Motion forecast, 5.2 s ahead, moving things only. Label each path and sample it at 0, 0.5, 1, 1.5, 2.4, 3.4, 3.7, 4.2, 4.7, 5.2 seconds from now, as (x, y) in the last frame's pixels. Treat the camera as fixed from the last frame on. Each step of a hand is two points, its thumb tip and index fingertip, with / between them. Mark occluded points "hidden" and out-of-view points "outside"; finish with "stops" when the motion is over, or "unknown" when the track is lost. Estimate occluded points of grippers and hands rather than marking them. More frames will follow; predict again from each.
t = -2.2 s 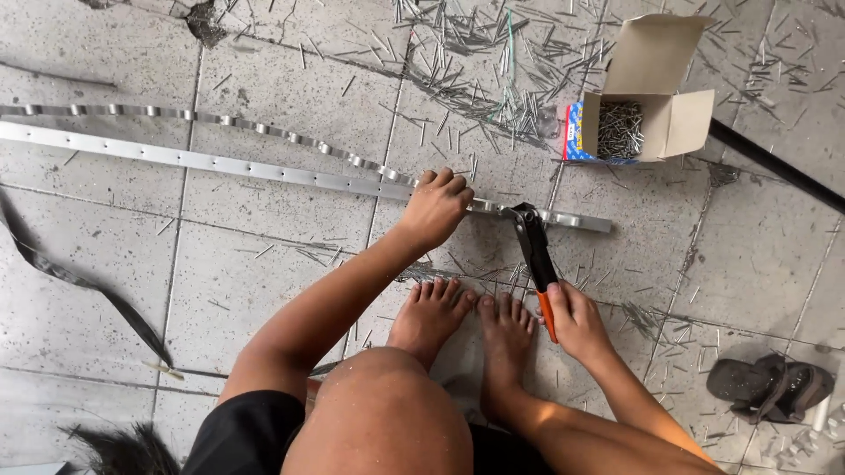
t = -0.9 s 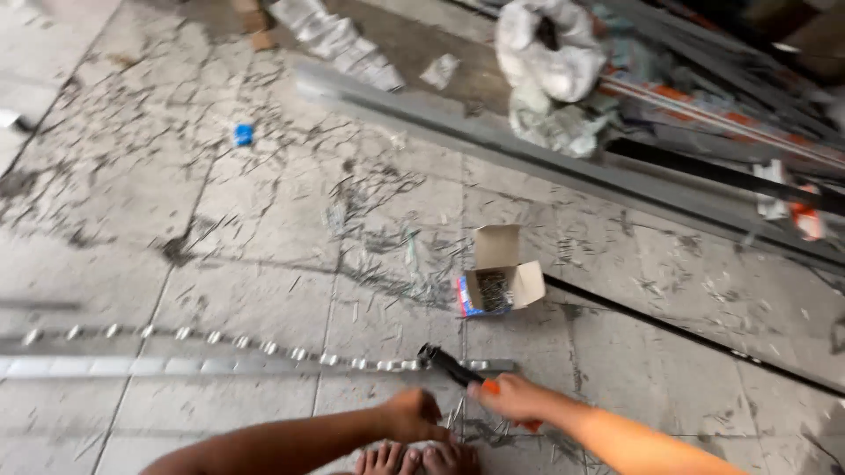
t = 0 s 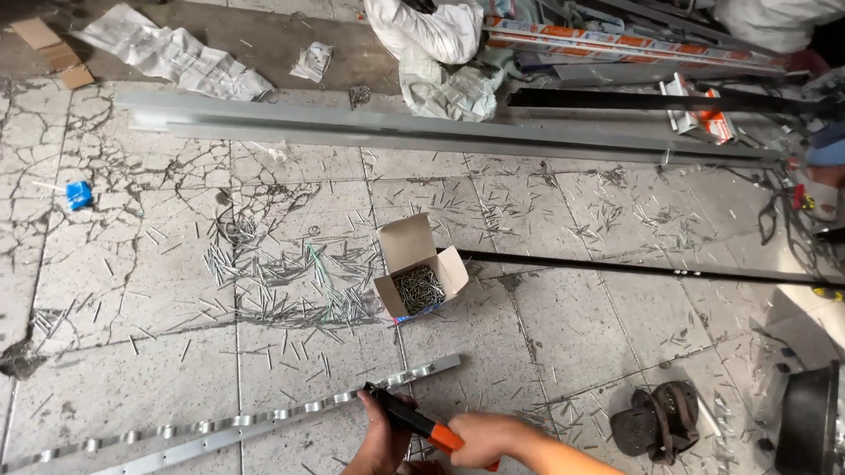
black hand riveter with orange handles: (420, 422) (418, 419) (414, 415) (419, 417) (426, 424) (454, 433) (458, 434) (462, 439) (509, 447) (493, 405)
wavy metal strip joined to a perforated flat bar: (206, 426) (206, 426) (206, 426) (206, 426) (206, 426) (206, 426) (206, 426) (202, 445) (222, 414) (214, 427)
left hand: (353, 399)/(406, 404) (353, 391)/(401, 396) (353, 386)/(407, 394) (355, 392)/(406, 401) (364, 400)/(412, 405) (431, 387)/(445, 418) (430, 383)/(445, 411) (404, 436)/(392, 395) (389, 398)/(383, 394) (383, 405)/(373, 399)
right hand: (465, 458)/(469, 456) (462, 459)/(472, 455) (440, 447)/(452, 447) (437, 448)/(449, 432) (449, 459)/(459, 454) outside/(514, 469) (482, 474)/(487, 464) (470, 426)/(490, 461) (522, 445)/(534, 463) outside

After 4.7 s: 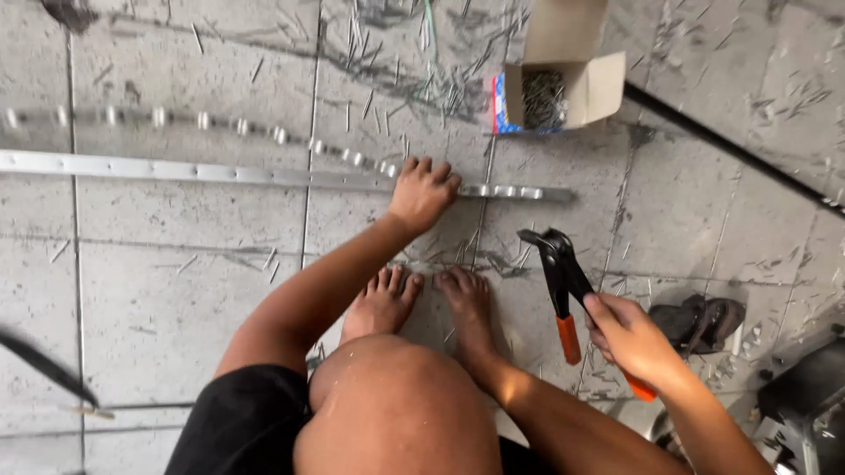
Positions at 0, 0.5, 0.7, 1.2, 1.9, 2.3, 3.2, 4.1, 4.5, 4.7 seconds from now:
black hand riveter with orange handles: (570, 290) (596, 257) (593, 261) (553, 269) (489, 262) (539, 243) (541, 270) (535, 225) (531, 226) (533, 235)
wavy metal strip joined to a perforated flat bar: (277, 135) (269, 146) (272, 156) (281, 159) (281, 159) (389, 151) (373, 160) (339, 147) (303, 124) (281, 112)
left hand: (455, 189)/(450, 182) (445, 193)/(439, 183) (452, 213)/(452, 155) (552, 229)/(551, 259) (488, 226)/(480, 251) (495, 205)/(485, 166) (451, 175)/(458, 169) (467, 182)/(479, 173) (479, 177)/(481, 174) (484, 174)/(486, 173)
right hand: (589, 297)/(587, 313) (436, 282)/(433, 280) (436, 287)/(432, 283) (594, 296)/(599, 309) (506, 281)/(513, 274) (540, 234)/(535, 248) (541, 252)/(543, 257) (537, 217)/(533, 229) (530, 217)/(533, 233) (530, 226)/(535, 240)

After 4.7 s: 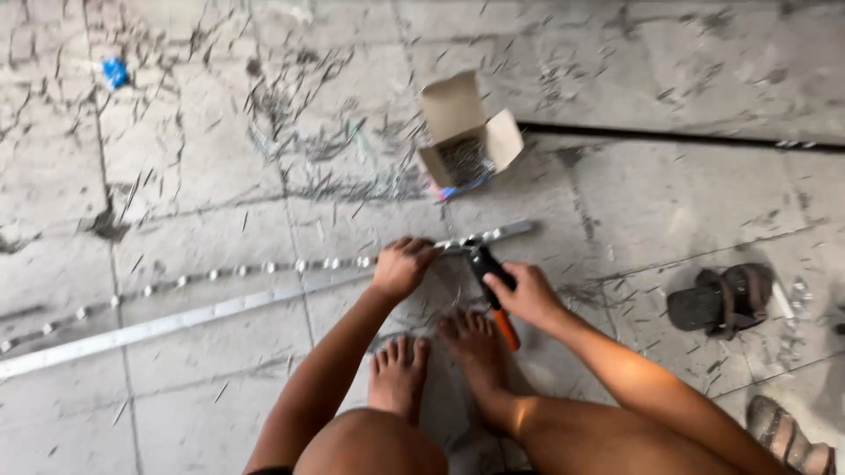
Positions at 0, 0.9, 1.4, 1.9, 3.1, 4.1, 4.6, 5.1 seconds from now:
black hand riveter with orange handles: (494, 285) (487, 275) (479, 274) (476, 266) (474, 287) (471, 288) (471, 295) (475, 307)
wavy metal strip joined to a perforated flat bar: (269, 268) (270, 269) (276, 264) (313, 262) (304, 264) stops
left hand: (435, 254)/(437, 252) (433, 251)/(435, 252) (435, 255)/(437, 252) (442, 266)/(443, 237) (429, 246)/(459, 263) (417, 242)/(453, 262) (410, 250)/(451, 270) (418, 263)/(458, 280)
right hand: (487, 279)/(499, 288) (484, 279)/(500, 287) (479, 285)/(490, 275) (470, 272)/(483, 272) (490, 331)/(500, 332) (479, 322)/(497, 327) (489, 330)/(502, 333) (513, 360)/(531, 366)

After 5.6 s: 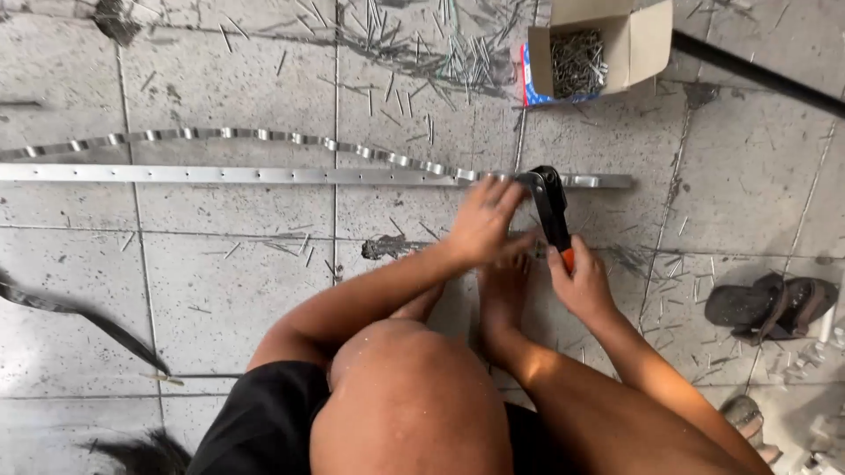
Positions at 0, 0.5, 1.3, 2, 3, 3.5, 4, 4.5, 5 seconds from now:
black hand riveter with orange handles: (556, 227) (660, 250) (577, 276) (572, 287) (572, 287) (572, 287) (570, 284) (584, 233) (581, 235)
wavy metal strip joined to a perforated flat bar: (296, 137) (313, 135) (344, 147) (340, 146) (339, 150) (339, 137) (345, 136) stops
left hand: (536, 235)/(524, 198) (514, 184)/(518, 170) (522, 179)/(514, 172) (514, 176)/(511, 176) (520, 182)/(521, 183) (512, 178)/(520, 181) (508, 180)/(528, 180) (517, 178)/(531, 181) (527, 181)/(532, 182)
right hand: (554, 249)/(561, 263) (683, 295)/(685, 273) (587, 296)/(601, 307) (521, 191)/(525, 187) (522, 184)/(527, 183) (523, 183)/(529, 174) (553, 292)/(586, 263) (571, 232)/(587, 235) (568, 237)/(586, 239)

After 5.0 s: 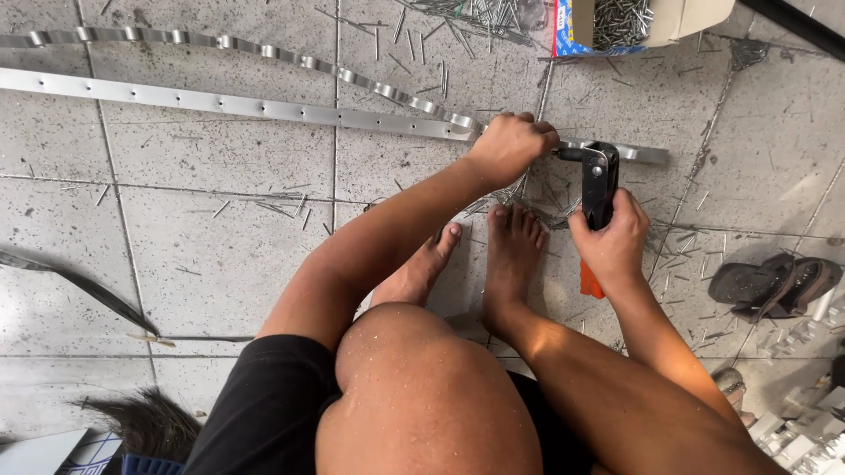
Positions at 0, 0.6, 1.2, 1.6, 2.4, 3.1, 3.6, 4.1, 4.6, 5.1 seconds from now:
black hand riveter with orange handles: (597, 211) (597, 214) (592, 214) (591, 222) (584, 226) (559, 230) (559, 226) (555, 225) (566, 230) (565, 224)
left hand: (541, 145)/(546, 146) (542, 144)/(548, 147) (541, 145)/(548, 147) (542, 146)/(547, 147) (550, 137)/(574, 114) (569, 160)/(569, 194) (570, 151)/(574, 192) (557, 150)/(569, 189) (562, 149)/(576, 190) (564, 145)/(577, 186)
right hand: (579, 210)/(599, 215) (579, 210)/(599, 217) (570, 214)/(598, 216) (580, 221)/(613, 232) (580, 220)/(609, 233) (529, 253)/(547, 258) (532, 251)/(547, 265) (533, 249)/(550, 266) (547, 261)/(562, 276) (537, 249)/(554, 264)

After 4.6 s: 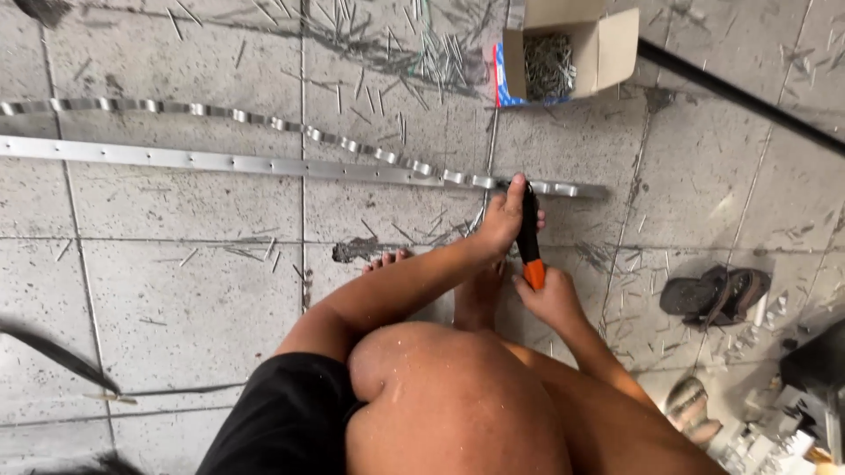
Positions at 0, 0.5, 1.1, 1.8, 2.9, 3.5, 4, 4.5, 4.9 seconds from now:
black hand riveter with orange handles: (529, 244) (528, 240) (528, 235) (532, 229) (531, 233) (560, 233) (533, 214) (426, 220) (434, 245)
left hand: (518, 172)/(535, 208) (519, 169)/(535, 204) (517, 165)/(532, 197) (530, 156)/(540, 190) (521, 161)/(536, 193) (570, 231)/(559, 209) (537, 208)/(519, 200) (405, 245)/(416, 206) (420, 259)/(419, 230)
right hand: (516, 276)/(531, 288) (506, 266)/(523, 278) (516, 265)/(528, 274) (520, 261)/(530, 266) (514, 262)/(530, 272) (588, 300)/(613, 318) (582, 286)/(591, 295) (525, 71)/(527, 50) (535, 45)/(533, 30)

